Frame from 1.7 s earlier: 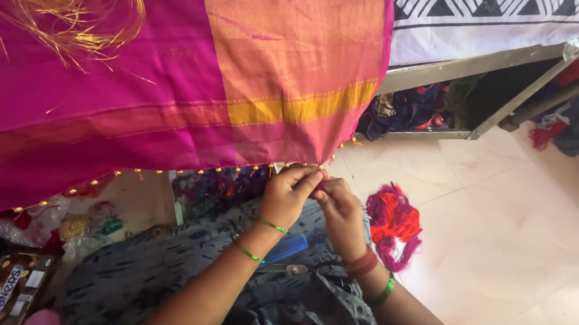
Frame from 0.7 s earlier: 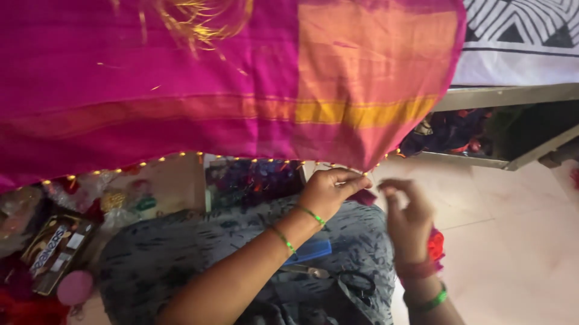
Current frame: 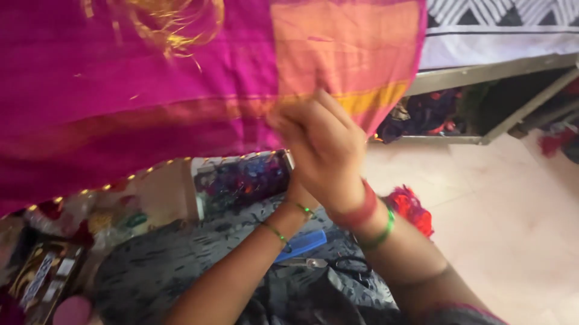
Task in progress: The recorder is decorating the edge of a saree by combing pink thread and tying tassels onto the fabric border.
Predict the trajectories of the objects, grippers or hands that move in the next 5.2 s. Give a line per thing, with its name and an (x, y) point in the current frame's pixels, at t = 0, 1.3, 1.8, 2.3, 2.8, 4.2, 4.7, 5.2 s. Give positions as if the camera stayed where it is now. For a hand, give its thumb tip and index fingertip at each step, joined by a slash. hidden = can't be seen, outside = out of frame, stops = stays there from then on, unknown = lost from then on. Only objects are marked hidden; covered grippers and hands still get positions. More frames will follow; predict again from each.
length of pink silk thread: hidden hidden (343, 173) (334, 178) (325, 183) (331, 164) stops
strand of gold thread: hidden (346, 165) (347, 180) (339, 186) (339, 160) (338, 174) stops
left hand: (338, 169)/(343, 165) (342, 168)/(350, 166) (340, 162)/(348, 166) (339, 164)/(343, 165) (339, 172)/(340, 175) (329, 170)/(328, 167) (324, 164)/(324, 157) (328, 170)/(329, 167)
right hand: (277, 119)/(281, 113) (356, 198)/(347, 173) (353, 219)/(352, 181) (347, 197)/(347, 188) (356, 152)/(348, 147) (354, 186)/(343, 179) (334, 153)/(323, 148) (356, 179)/(345, 175)

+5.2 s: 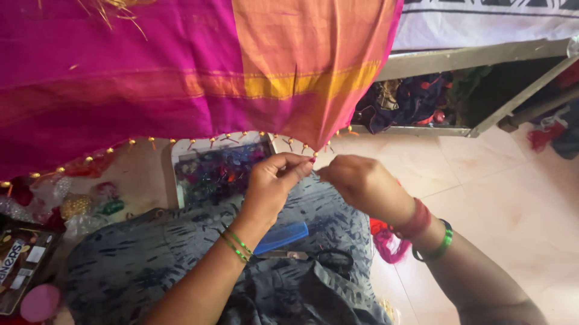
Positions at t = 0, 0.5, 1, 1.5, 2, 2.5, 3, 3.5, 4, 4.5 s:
length of pink silk thread: (311, 161) (312, 161) (312, 162) (302, 170) (304, 169) (300, 177) (315, 159) stops
left hand: (309, 167)/(309, 164) (301, 164)/(301, 153) (309, 166)/(306, 162) (300, 156)/(298, 159) (299, 160)/(293, 158) (318, 171)/(313, 168) (323, 172)/(320, 166) (312, 168)/(311, 167) (316, 172)/(315, 170) (329, 185)/(325, 176)
right hand: (335, 176)/(324, 172) (304, 149)/(296, 145) (319, 158)/(322, 156) (319, 160)/(315, 160) (318, 163)/(317, 162) (319, 163)/(320, 162) (336, 174)/(332, 171) (324, 171)/(313, 160) (330, 167)/(328, 161) (331, 172)/(330, 170)

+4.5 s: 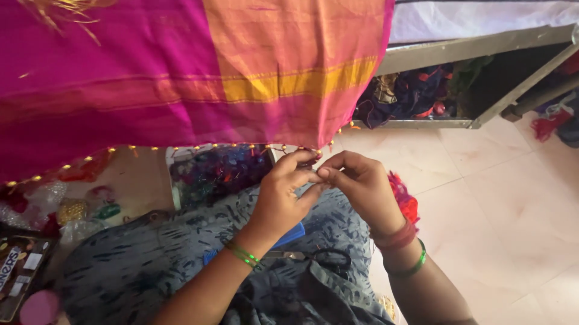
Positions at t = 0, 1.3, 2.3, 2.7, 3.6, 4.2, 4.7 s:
length of pink silk thread: (312, 162) (302, 167) hidden hidden hidden (309, 179) (306, 165)
strand of gold thread: hidden (306, 157) hidden hidden hidden (316, 165) hidden
left hand: (324, 185)/(320, 176) (297, 156)/(292, 157) (311, 169)/(311, 167) (312, 169)/(306, 165) (317, 174)/(316, 170) (302, 161)/(298, 163) (308, 181)/(307, 180)
right hand: (326, 171)/(326, 169) (331, 167)/(315, 163) (323, 169)/(326, 153) (324, 168)/(314, 157) (323, 180)/(322, 165) (332, 170)/(335, 170) (318, 206)/(318, 203)

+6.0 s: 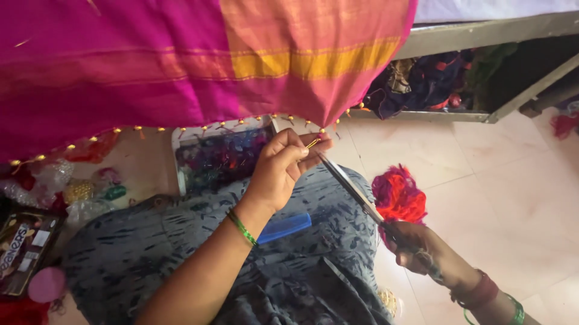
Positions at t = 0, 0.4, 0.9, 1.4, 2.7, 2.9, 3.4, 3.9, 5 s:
metal scissors with black handles: (373, 213) (382, 203) (382, 167) (355, 146) (309, 253) stops
length of pink silk thread: (322, 137) (306, 121) (312, 132) (310, 133) (341, 188) (240, 209) (277, 213) (251, 179) (386, 178)
left hand: (303, 150)/(300, 151) (307, 133)/(301, 120) (312, 140)/(316, 140) (307, 142)/(314, 142) (336, 190)/(350, 192) (259, 181)/(277, 178) (275, 222)/(291, 221) (251, 183)/(249, 168) (260, 192)/(262, 182)
right hand: (398, 258)/(389, 239) (397, 244)/(403, 238) (395, 213)/(414, 193) (372, 191)/(392, 164) (313, 241)/(306, 207) (287, 241)/(278, 228) (288, 200)/(259, 205) (263, 166)/(269, 136) (543, 147)/(533, 146)

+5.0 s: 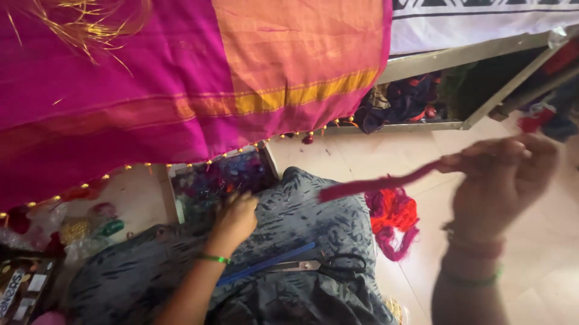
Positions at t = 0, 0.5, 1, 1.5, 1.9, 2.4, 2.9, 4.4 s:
metal scissors with black handles: (309, 265) (309, 265) (309, 265) (309, 265) (309, 265) (306, 267) (366, 274) (368, 237)
length of pink silk thread: (375, 184) (347, 214) (339, 199) (398, 202) (386, 200) (347, 219) stops
left hand: (257, 209)/(258, 199) (318, 152)/(324, 146) (309, 140)/(322, 146) (295, 140)/(301, 149) (303, 145)/(309, 146) (317, 148)/(318, 146) (316, 156)/(318, 154) (312, 156)/(312, 157)
right hand: (506, 145)/(498, 145) (347, 196)/(345, 190) (347, 183)/(346, 180) (422, 187)/(419, 181) (410, 184)/(408, 180) (327, 266)/(320, 254) (397, 296)/(387, 284) (394, 268)/(385, 245)

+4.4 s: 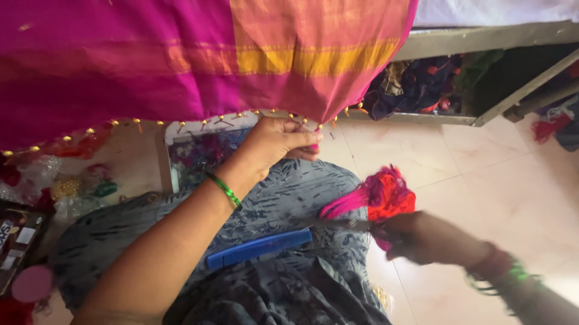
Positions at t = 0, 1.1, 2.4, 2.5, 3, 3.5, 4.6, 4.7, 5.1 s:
metal scissors with black handles: (364, 227) hidden (318, 263) stops
length of pink silk thread: (344, 205) (345, 176) (359, 195) (356, 195) (294, 228) (271, 240) (375, 187) (379, 190) (293, 210)
left hand: (315, 137)/(314, 137) (326, 212)/(337, 179) (260, 199)/(252, 200) (280, 204)/(276, 192) (284, 217)/(286, 213) (254, 217)/(260, 218) (251, 219)/(247, 218) (261, 219)/(258, 206) (290, 227)/(293, 214)
right hand: (387, 260)/(380, 236) (320, 214)/(321, 210) (465, 177)/(466, 172) (385, 198)/(389, 188) (311, 221)/(312, 204) (291, 242)/(287, 215) (517, 157)/(508, 156) (440, 175)/(436, 163) (305, 224)/(304, 210)

